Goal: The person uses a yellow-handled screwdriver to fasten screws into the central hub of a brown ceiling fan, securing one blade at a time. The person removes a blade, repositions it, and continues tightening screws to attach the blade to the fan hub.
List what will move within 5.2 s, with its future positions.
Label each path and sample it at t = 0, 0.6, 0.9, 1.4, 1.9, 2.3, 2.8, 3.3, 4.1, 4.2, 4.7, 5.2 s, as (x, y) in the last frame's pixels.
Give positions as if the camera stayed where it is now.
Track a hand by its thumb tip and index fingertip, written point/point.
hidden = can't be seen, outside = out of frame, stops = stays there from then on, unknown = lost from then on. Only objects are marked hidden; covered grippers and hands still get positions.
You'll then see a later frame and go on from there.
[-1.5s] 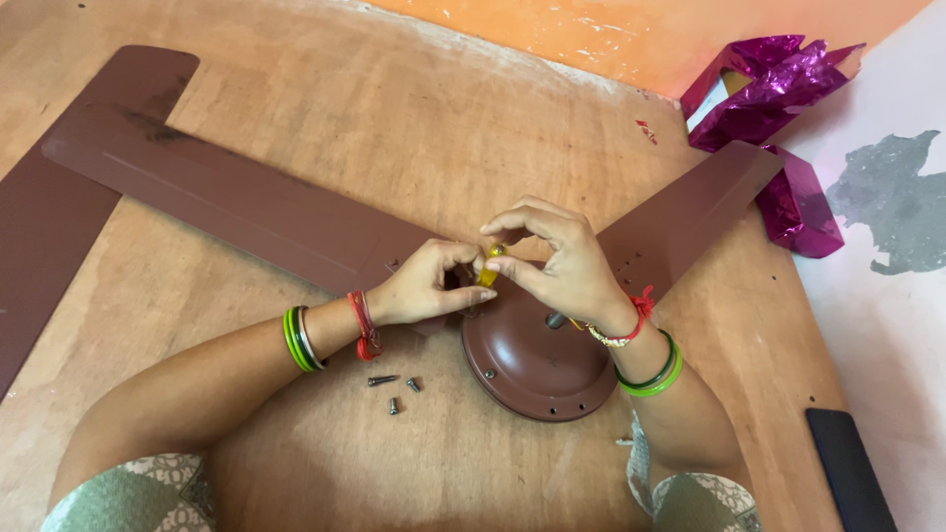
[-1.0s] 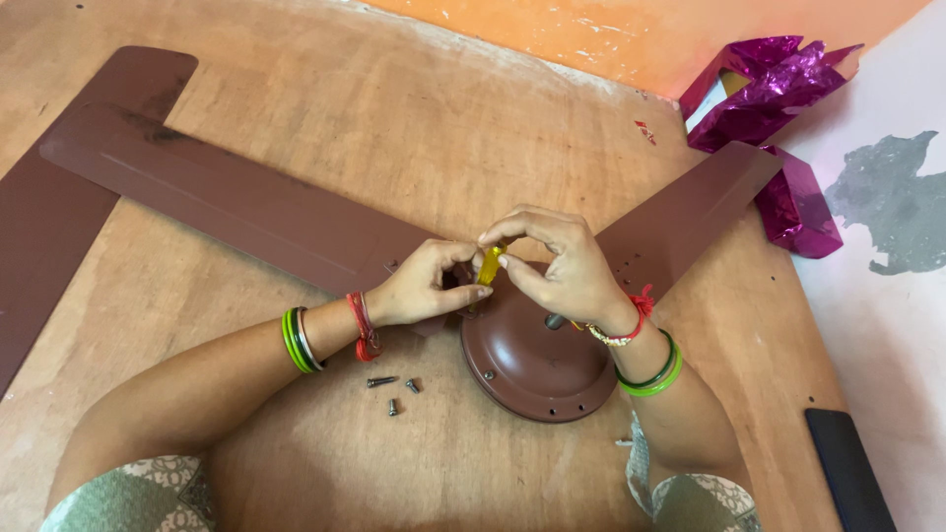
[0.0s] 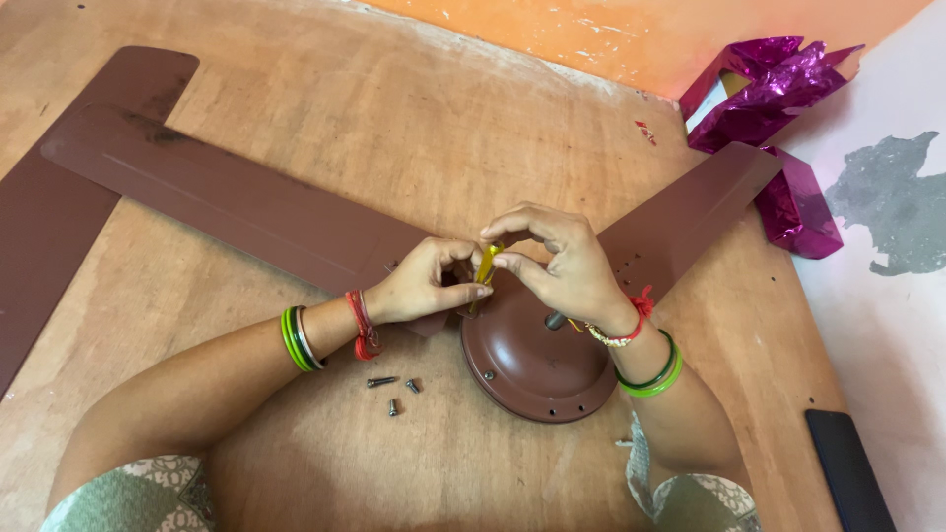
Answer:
left hand: (486, 293)/(478, 289) (486, 292)/(490, 282) (486, 291)/(485, 286) (482, 281)/(493, 283) (488, 290)/(496, 283) (487, 286)/(500, 280) (484, 283)/(500, 283) (486, 280)/(500, 286) (486, 291)/(495, 293) (487, 293)/(491, 294) (490, 294)/(492, 294) (489, 294)/(495, 280)

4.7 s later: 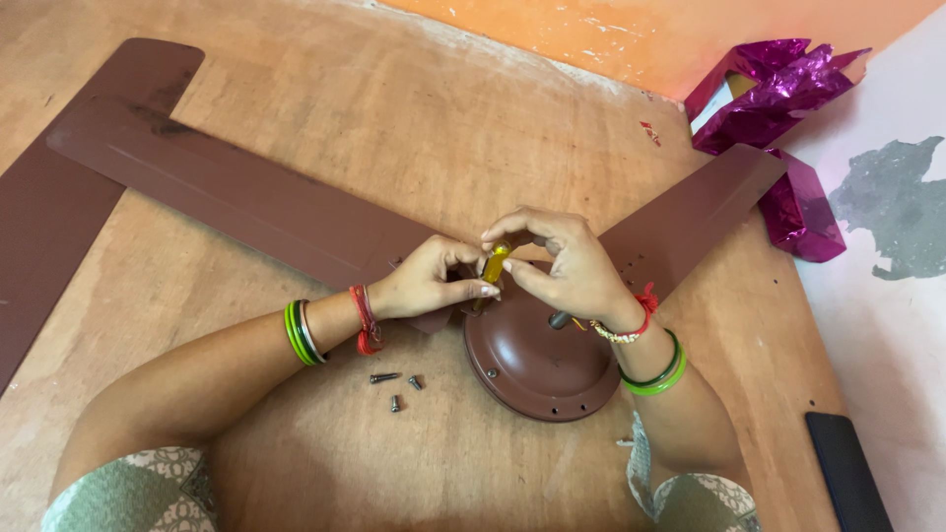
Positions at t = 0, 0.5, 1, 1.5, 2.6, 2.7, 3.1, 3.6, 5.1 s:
yellow-handled screwdriver: (492, 269) (491, 270) (488, 269) (489, 268) (489, 266) (489, 267) (491, 266) (492, 267) (500, 251)
left hand: (493, 293)/(495, 292) (492, 293)/(498, 278) (493, 299)/(487, 286) (493, 290)/(489, 284) (491, 286)/(490, 288) (492, 287)/(486, 288) (490, 285)/(493, 281) (491, 290)/(488, 287) (486, 278)/(506, 260)
right hand: (512, 263)/(489, 239) (512, 262)/(488, 239) (500, 262)/(487, 233) (499, 262)/(490, 238) (511, 254)/(491, 232) (510, 256)/(491, 231) (515, 252)/(490, 231) (504, 255)/(492, 231) (504, 247)/(501, 217)

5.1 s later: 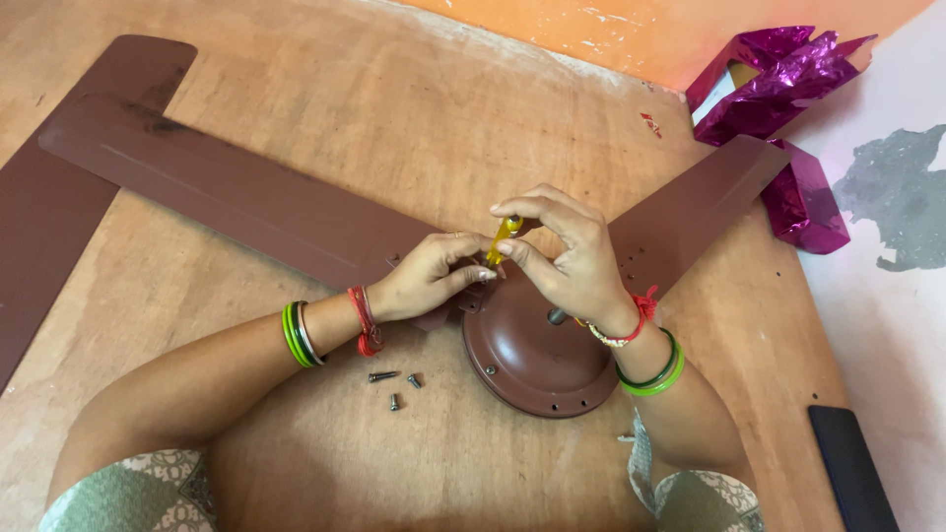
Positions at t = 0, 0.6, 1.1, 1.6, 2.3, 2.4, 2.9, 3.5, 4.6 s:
left hand: (486, 273)/(506, 254) (487, 272)/(500, 259) (489, 269)/(494, 266) stops
right hand: (503, 241)/(499, 211) (504, 242)/(496, 211) (507, 234)/(506, 203) stops

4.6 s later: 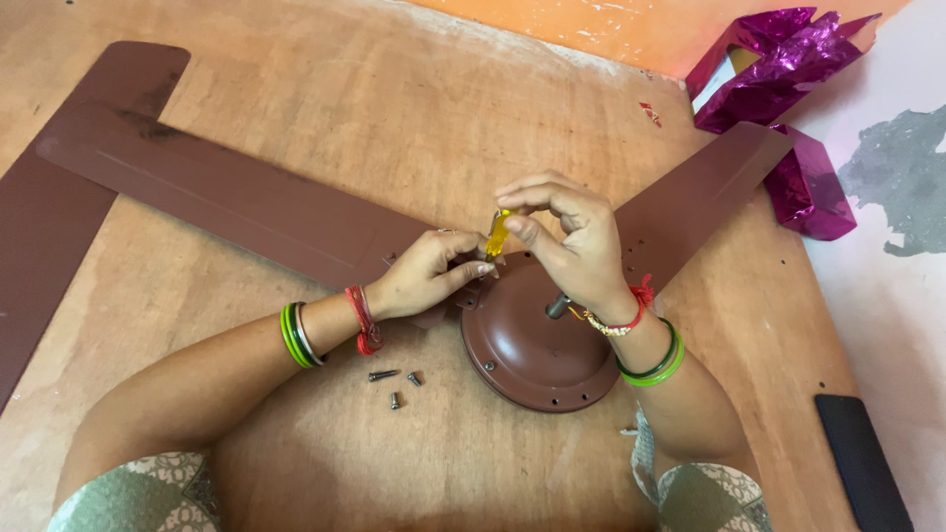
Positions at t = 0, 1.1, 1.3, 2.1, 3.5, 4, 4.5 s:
right hand: (509, 221)/(506, 206) (506, 224)/(503, 213) (509, 224)/(500, 210) (507, 225)/(506, 217) (497, 234)/(504, 209) (505, 222)/(499, 211) (505, 226)/(496, 186)

